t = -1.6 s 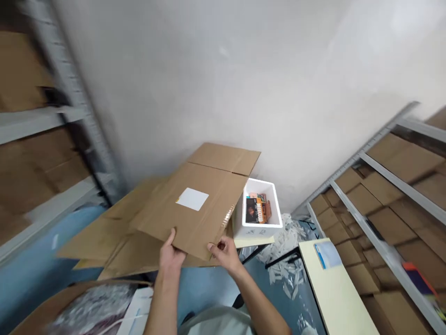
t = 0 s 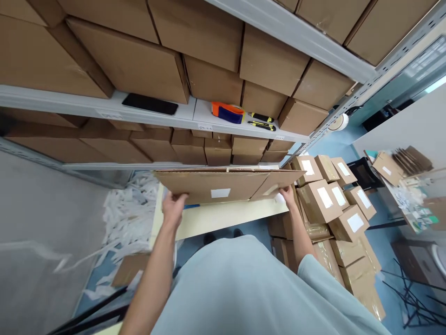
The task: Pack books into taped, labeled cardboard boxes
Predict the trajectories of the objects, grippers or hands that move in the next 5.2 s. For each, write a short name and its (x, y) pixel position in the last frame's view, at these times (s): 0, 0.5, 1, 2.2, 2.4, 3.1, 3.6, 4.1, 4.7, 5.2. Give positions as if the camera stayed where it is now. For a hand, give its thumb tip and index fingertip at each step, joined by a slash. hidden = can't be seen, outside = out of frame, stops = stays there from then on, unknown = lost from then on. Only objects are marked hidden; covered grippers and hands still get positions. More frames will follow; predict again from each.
brown cardboard box: (229, 184) (211, 184) (221, 182) (242, 178) (242, 175) (242, 181) (242, 180) (235, 179) (236, 186) (230, 179)
right hand: (277, 188)/(280, 185) (267, 189)/(270, 183) (271, 187)/(267, 185) (268, 176)/(269, 157) (269, 177)/(270, 153) (266, 170)/(267, 167) (263, 175)/(265, 169) (259, 180)/(259, 179) stops

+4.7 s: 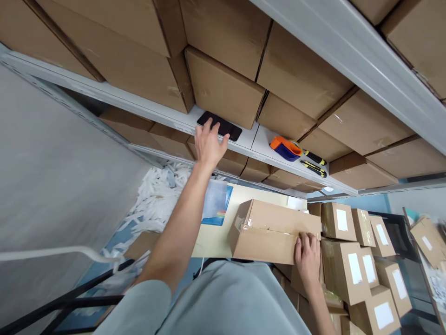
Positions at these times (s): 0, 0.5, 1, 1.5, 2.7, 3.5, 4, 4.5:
left hand: (228, 136)/(222, 124) (263, 210)/(266, 202) (259, 221)/(248, 201) (253, 220)/(242, 203) (257, 222)/(246, 204) (258, 223)/(245, 204) (257, 224)/(246, 204) (255, 221)/(247, 201)
right hand: (299, 240)/(298, 233) (300, 239)/(298, 234) (316, 230)/(319, 218) (317, 228)/(316, 215) (318, 228)/(316, 218) (318, 229)/(317, 218) (316, 230)/(316, 218) (298, 168)/(302, 155)

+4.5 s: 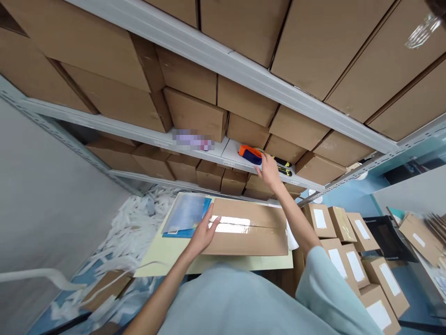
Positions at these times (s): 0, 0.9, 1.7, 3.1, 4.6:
orange and blue tape dispenser: (252, 154) (248, 202) (250, 212) (254, 220) (235, 224)
left hand: (220, 215)/(216, 202) (218, 208)/(218, 196) (217, 216)/(226, 212) (210, 219)/(210, 222) (208, 221)/(206, 225)
right hand: (256, 165)/(261, 155) (247, 214)/(249, 206) (249, 229)/(247, 216) (256, 224)/(257, 221) (230, 229)/(238, 224)

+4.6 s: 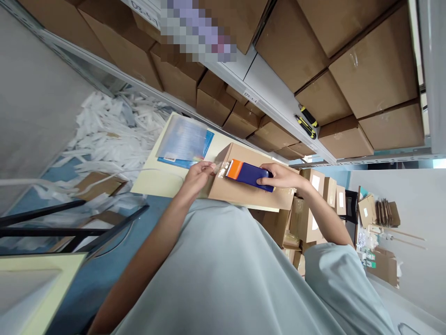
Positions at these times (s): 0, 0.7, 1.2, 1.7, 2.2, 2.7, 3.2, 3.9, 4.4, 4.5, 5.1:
brown cardboard box: (251, 181) (252, 178) (245, 170) (251, 176) (256, 181) (256, 181) (256, 180) (249, 178) (248, 177) (252, 176) (264, 181)
orange and blue tape dispenser: (249, 175) (251, 175) (249, 173) (251, 175) (255, 174) (259, 177) (263, 176) (332, 202) (325, 202) stops
left hand: (218, 163)/(214, 166) (240, 190)/(241, 142) (229, 164)/(233, 136) (245, 156)/(239, 151) (239, 154)/(241, 136) (255, 160)/(255, 142) (247, 145)/(245, 147) (248, 149)/(244, 148) (248, 150)/(242, 145) (249, 150)/(244, 141) (294, 202)/(300, 195)
right hand: (255, 184)/(261, 180) (256, 184)/(260, 181) (255, 180)/(262, 177) (257, 182)/(261, 179) (258, 183)/(263, 181) (260, 185)/(267, 184) (260, 185)/(268, 183) (339, 211)/(336, 208) (329, 207)/(325, 206) (327, 206)/(324, 206) (325, 208)/(324, 207)

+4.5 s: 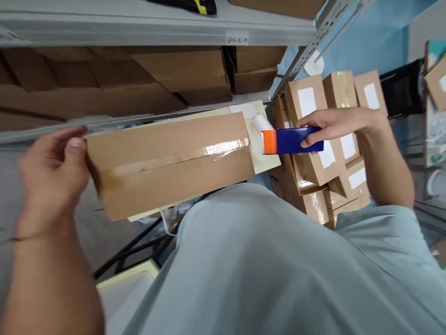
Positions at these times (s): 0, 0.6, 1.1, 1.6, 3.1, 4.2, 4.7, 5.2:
brown cardboard box: (171, 163) (180, 164) (189, 184) (195, 179) (174, 177) (112, 222) (150, 181) (136, 189)
orange and blue tape dispenser: (292, 140) (296, 142) (293, 154) (295, 149) (277, 144) outside outside outside
left hand: (86, 141)/(81, 125) (246, 166)/(259, 146) (247, 157)/(256, 153) (239, 142)/(248, 152) (233, 155)/(249, 146) outside (132, 188)/(110, 189) (96, 186)/(112, 185)
right hand: (294, 150)/(301, 146) (305, 148)/(307, 146) (296, 158)/(305, 155) (294, 155)/(310, 149) (263, 160)/(267, 150) outside (215, 161)/(247, 134) (223, 152)/(230, 136)

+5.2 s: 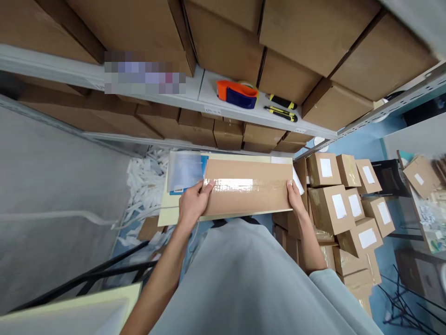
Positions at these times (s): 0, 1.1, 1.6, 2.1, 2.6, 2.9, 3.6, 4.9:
brown cardboard box: (247, 186) (244, 182) (247, 182) (246, 200) (240, 190) (240, 189) (249, 184) (235, 184)
white label roll: (298, 181) (298, 181) (298, 181) (298, 181) (300, 170) (300, 164) (301, 181) (301, 181)
left hand: (211, 182)/(209, 185) (207, 172)/(206, 168) (181, 182)/(198, 180) (210, 194)/(203, 190) (208, 186)/(203, 182) (207, 186)/(202, 181) (201, 179)/(196, 171) (179, 172)/(174, 170)
right hand: (289, 180)/(284, 174) (283, 179)/(279, 178) (301, 193)/(287, 189) (297, 194)/(286, 191) (288, 168)/(290, 164) (293, 164)/(294, 159) (288, 178)/(294, 179) (243, 200)/(244, 195)

